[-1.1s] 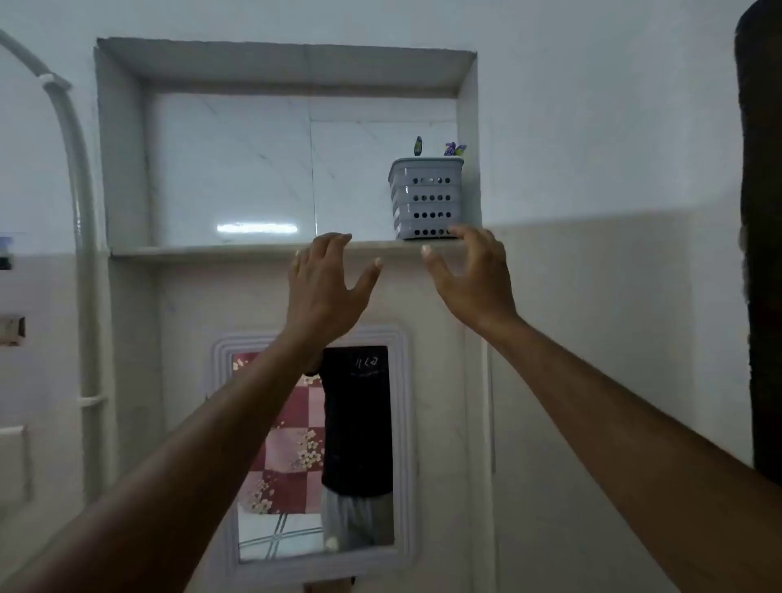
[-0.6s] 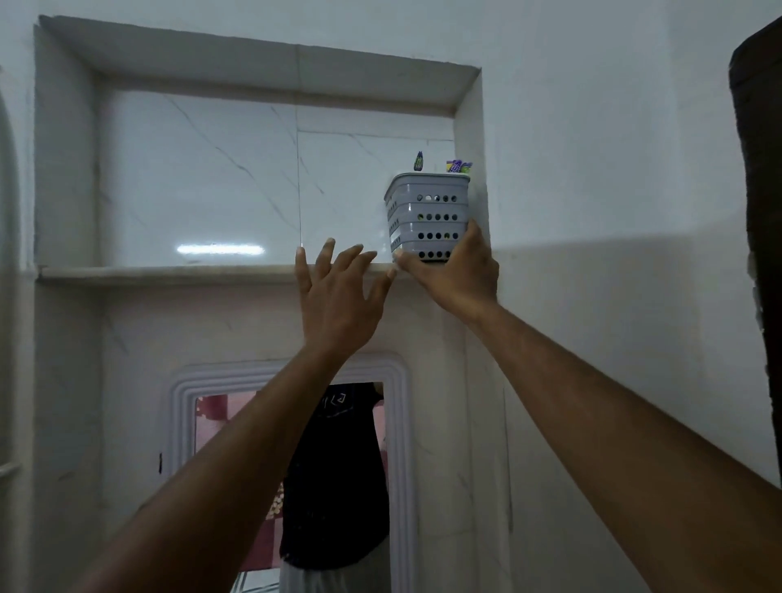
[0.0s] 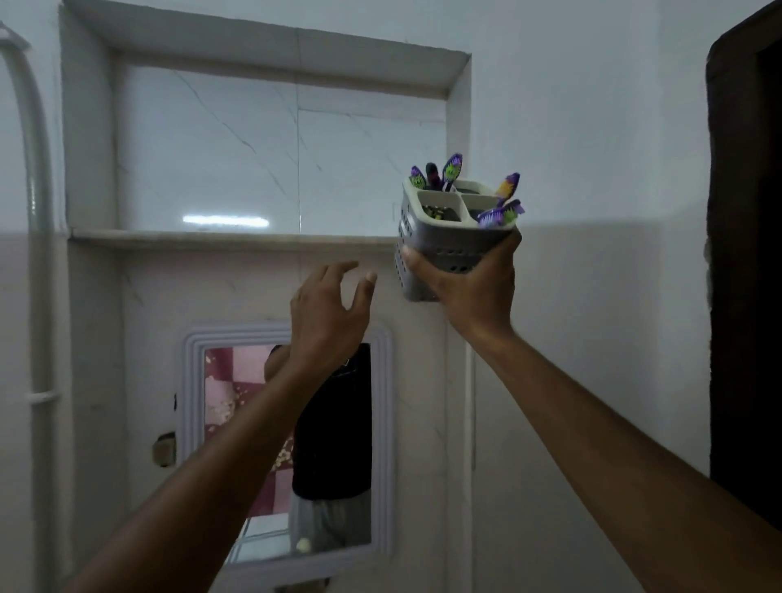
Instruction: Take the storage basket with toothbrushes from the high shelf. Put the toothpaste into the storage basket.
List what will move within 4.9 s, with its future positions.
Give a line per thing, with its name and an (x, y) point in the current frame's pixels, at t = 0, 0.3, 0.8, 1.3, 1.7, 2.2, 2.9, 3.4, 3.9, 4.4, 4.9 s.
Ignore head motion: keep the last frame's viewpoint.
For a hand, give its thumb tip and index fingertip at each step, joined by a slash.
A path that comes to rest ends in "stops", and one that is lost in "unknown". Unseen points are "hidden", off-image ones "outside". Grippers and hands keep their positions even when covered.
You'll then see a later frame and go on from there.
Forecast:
gray perforated toothbrush basket: (455, 242) (464, 388) outside outside outside outside outside outside outside outside outside
left hand: (372, 274)/(356, 262) (373, 401)/(353, 381) outside outside outside outside outside outside outside outside outside
right hand: (403, 248)/(489, 214) (415, 400)/(488, 354) outside outside outside outside outside outside outside outside outside

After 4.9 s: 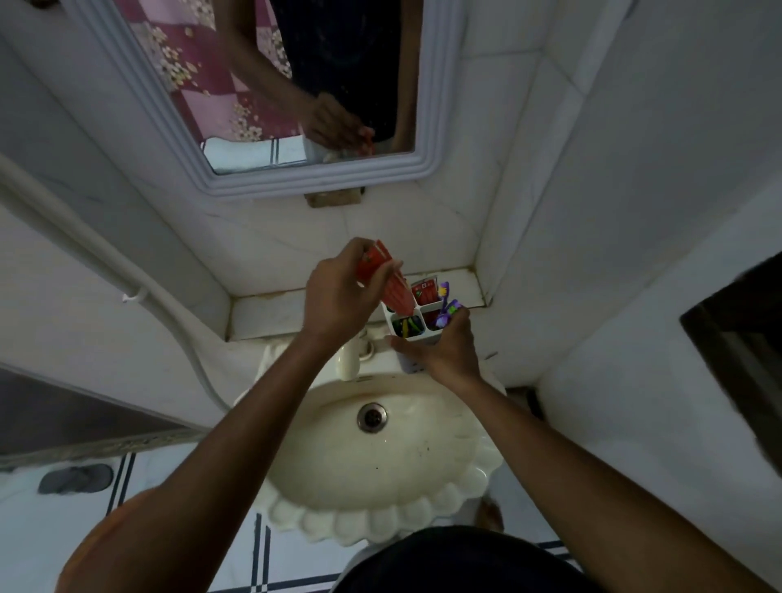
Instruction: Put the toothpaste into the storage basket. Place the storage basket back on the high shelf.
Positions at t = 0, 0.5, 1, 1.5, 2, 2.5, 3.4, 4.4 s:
gray perforated toothbrush basket: (420, 324) (417, 330) (409, 332) (424, 324) (521, 153) hidden hidden hidden
red toothpaste tube with white cap: (425, 291) (420, 297) (419, 299) (435, 280) (557, 17) hidden hidden hidden
orange-red toothpaste tube: (387, 279) (402, 319) (395, 324) (411, 299) (537, 5) hidden hidden hidden
left hand: (396, 260)/(378, 252) (392, 308)/(387, 310) (393, 305)/(384, 312) (356, 283)/(346, 271) (384, 82)/(343, 50) unknown
right hand: (387, 338)/(438, 316) (379, 343)/(436, 320) (369, 350)/(431, 321) (394, 328)/(454, 298) (475, 111)/(592, 43) unknown

